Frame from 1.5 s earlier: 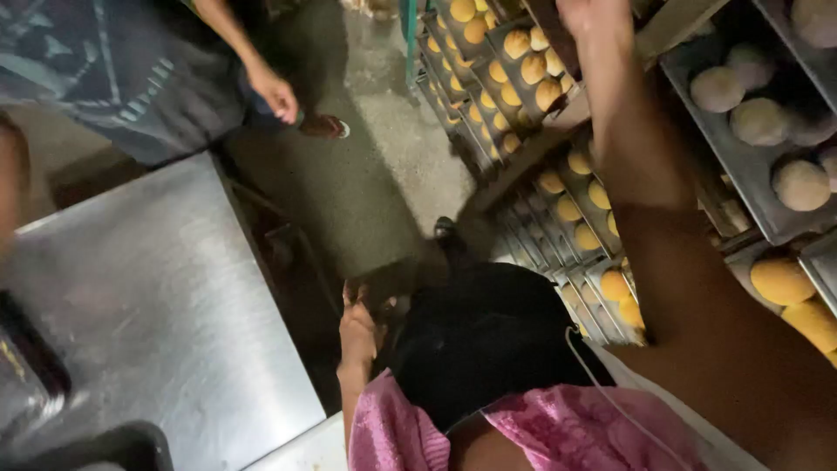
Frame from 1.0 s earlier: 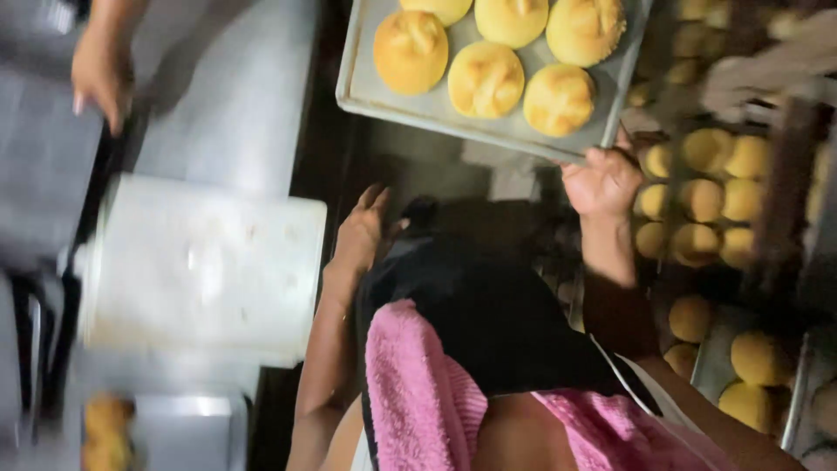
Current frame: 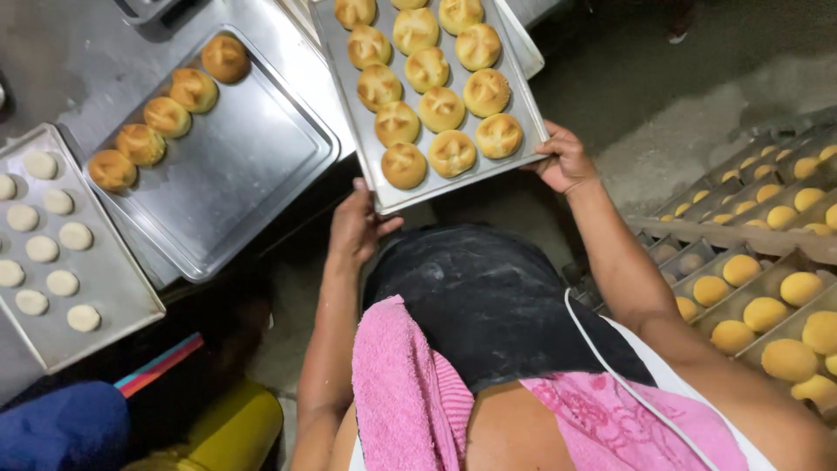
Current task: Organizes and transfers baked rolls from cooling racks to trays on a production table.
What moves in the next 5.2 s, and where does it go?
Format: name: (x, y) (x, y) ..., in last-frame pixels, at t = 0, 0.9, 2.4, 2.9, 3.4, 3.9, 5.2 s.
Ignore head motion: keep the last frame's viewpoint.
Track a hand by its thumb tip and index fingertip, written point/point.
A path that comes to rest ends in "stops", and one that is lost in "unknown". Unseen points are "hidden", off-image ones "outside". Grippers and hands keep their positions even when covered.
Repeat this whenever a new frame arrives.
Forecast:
metal baking tray: (425, 79) (401, 43) stops
row of five baked rolls: (379, 88) (317, 29) (383, 84) (384, 82) (248, 118) (166, 133) (170, 128)
row of five baked rolls: (426, 69) (414, 45) stops
row of five baked rolls: (477, 47) outside stops
left hand: (360, 182)/(384, 185) (163, 114)/(136, 96) (336, 29)/(341, 26) (348, 55)/(362, 40) (218, 149)/(187, 106) (158, 206)/(88, 166) (166, 177)/(68, 164)
right hand: (545, 145)/(525, 120) (537, 72)/(557, 47) (394, 150)/(421, 114) (395, 131)/(417, 96) (299, 121)/(275, 82) (226, 106)/(172, 61) (218, 125)/(188, 25)

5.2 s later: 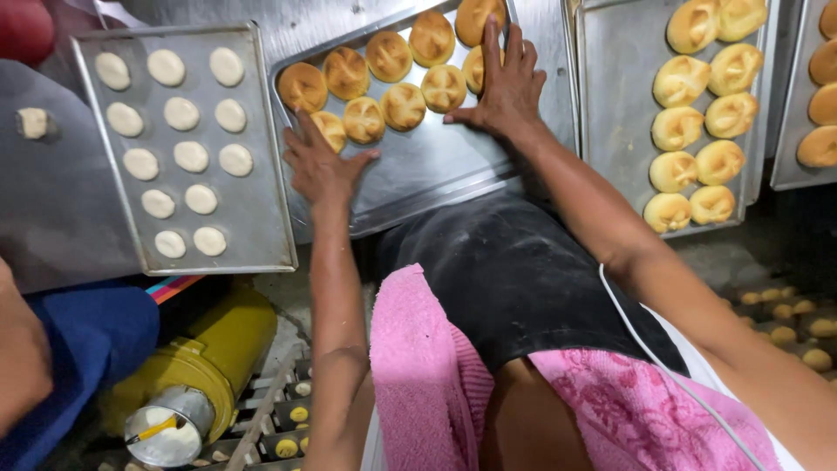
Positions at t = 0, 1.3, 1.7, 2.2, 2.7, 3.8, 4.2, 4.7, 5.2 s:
row of five baked rolls: (677, 128) (677, 128) (700, 136) (687, 135) (686, 132) (425, 147) (424, 147) (426, 139) (428, 141)
left hand: (378, 157)/(294, 109) (595, 137)/(622, 91) (681, 41)/(721, 34) (686, 61)/(695, 66) (670, 89)/(685, 84) (390, 185)/(369, 147) (378, 192)/(341, 149) (385, 185)/(320, 145) (404, 177)/(322, 146)
right hand: (448, 123)/(494, 18) (659, 205)/(709, 188) (666, 224)/(723, 211) (662, 204)/(723, 186) (666, 187)/(714, 168) (495, 143)/(475, 108) (500, 144)/(507, 87) (503, 142)/(531, 66) (476, 145)/(523, 55)

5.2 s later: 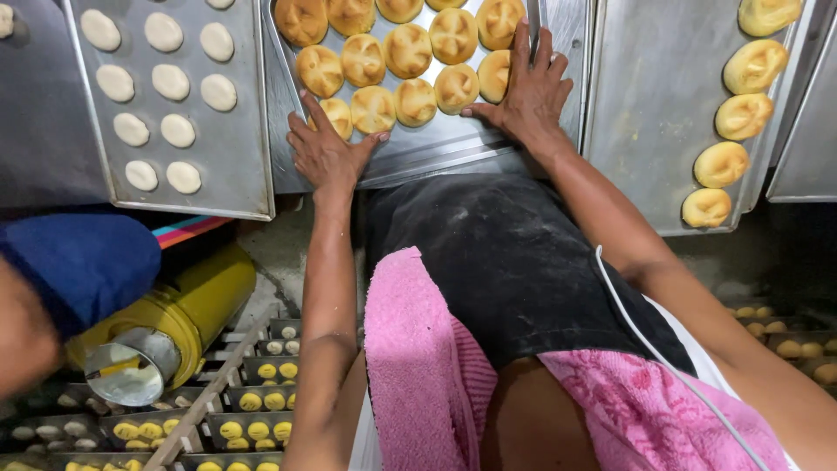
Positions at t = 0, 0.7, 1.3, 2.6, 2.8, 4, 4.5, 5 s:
row of five baked rolls: (743, 116) (743, 116) (743, 116) (735, 128) (737, 123) (586, 107) (433, 146) (427, 140)
left hand: (386, 139)/(300, 92) (337, 144)/(311, 104) (358, 138)/(299, 100) (687, 105)/(734, 79) (734, 62)/(804, 41) (569, 110)/(618, 74) (389, 185)/(396, 137) (386, 181)/(358, 136)
right hand: (466, 115)/(526, 21) (497, 112)/(542, 20) (499, 110)/(546, 23) (728, 206)/(761, 209) (699, 209)/(754, 209) (651, 161)/(691, 115) (493, 148)/(473, 119) (509, 150)/(511, 111)

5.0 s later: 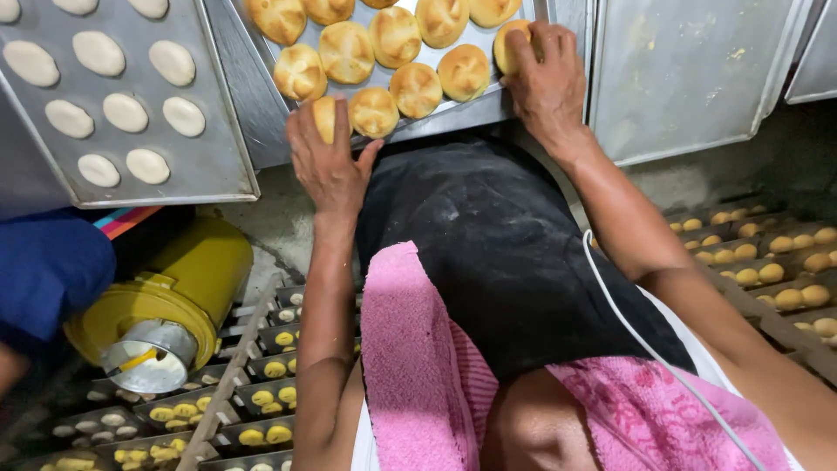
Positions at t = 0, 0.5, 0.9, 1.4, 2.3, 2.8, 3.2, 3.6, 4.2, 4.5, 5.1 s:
left hand: (377, 145)/(338, 97) (417, 116)/(423, 85) (351, 154)/(309, 107) (402, 140)/(373, 81) (358, 126)/(302, 72) (334, 109)/(280, 78) (314, 80)/(263, 46) (312, 42)/(286, 24) (401, 64)/outside (412, 46)/outside (562, 106)/(591, 63)
right hand: (511, 89)/(512, 41) (442, 116)/(440, 71) (504, 95)/(539, 24) (483, 101)/(503, 26) (514, 62)/(542, 11) (498, 4)/outside unknown

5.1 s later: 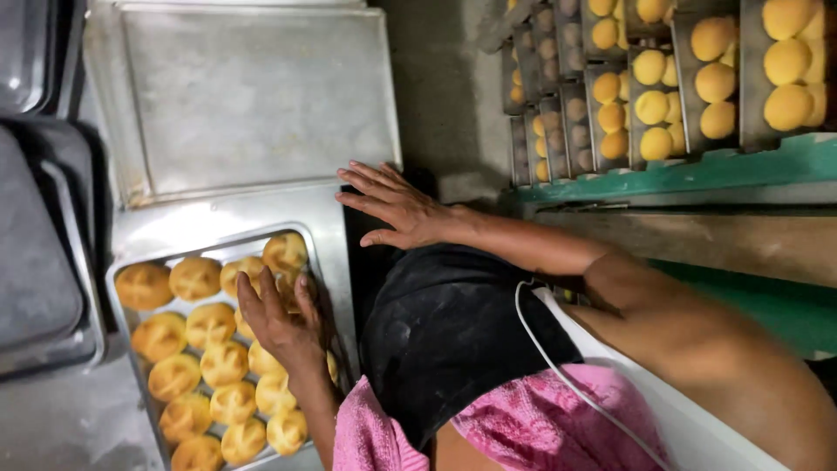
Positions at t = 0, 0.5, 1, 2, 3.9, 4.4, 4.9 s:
left hand: (300, 278)/(264, 267) (442, 129)/(422, 107) (590, 42)/(584, 11) outside outside outside (443, 63)/(448, 49)
right hand: (364, 245)/(338, 195) (481, 128)/(476, 83) (603, 74)/(619, 42) outside outside outside outside

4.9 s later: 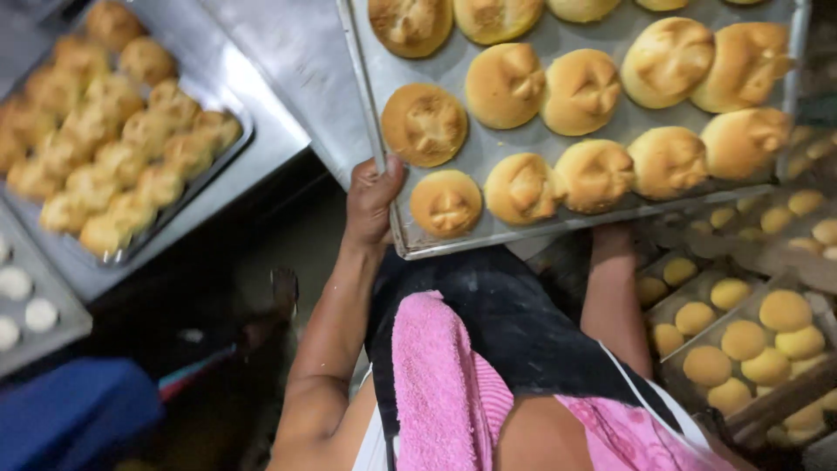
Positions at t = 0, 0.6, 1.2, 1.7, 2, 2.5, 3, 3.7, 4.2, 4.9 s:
metal baking tray: (575, 98) (317, 133) (352, 74) (332, 49) stops
row of five baked rolls: (594, 174) (362, 183) (337, 116) (300, 79) (293, 77) (293, 80) (296, 82) (90, 100) outside outside
left hand: (398, 159)/(421, 158) (215, 191)/(240, 179) outside/(237, 13) outside (239, 31)/(248, 14) (253, 46)/(277, 29) (264, 59)/(288, 33) (105, 133)/(44, 84) (21, 124)/outside (25, 137)/outside
right hand: (607, 165)/(590, 140) (508, 149)/(467, 138) (431, 198)/(424, 191) (386, 187)/(386, 188) (345, 148)/(358, 117) (317, 150)/(329, 104) (313, 145)/(322, 92) (178, 86)/(137, 59) (20, 42)/outside (79, 71)/(34, 24)

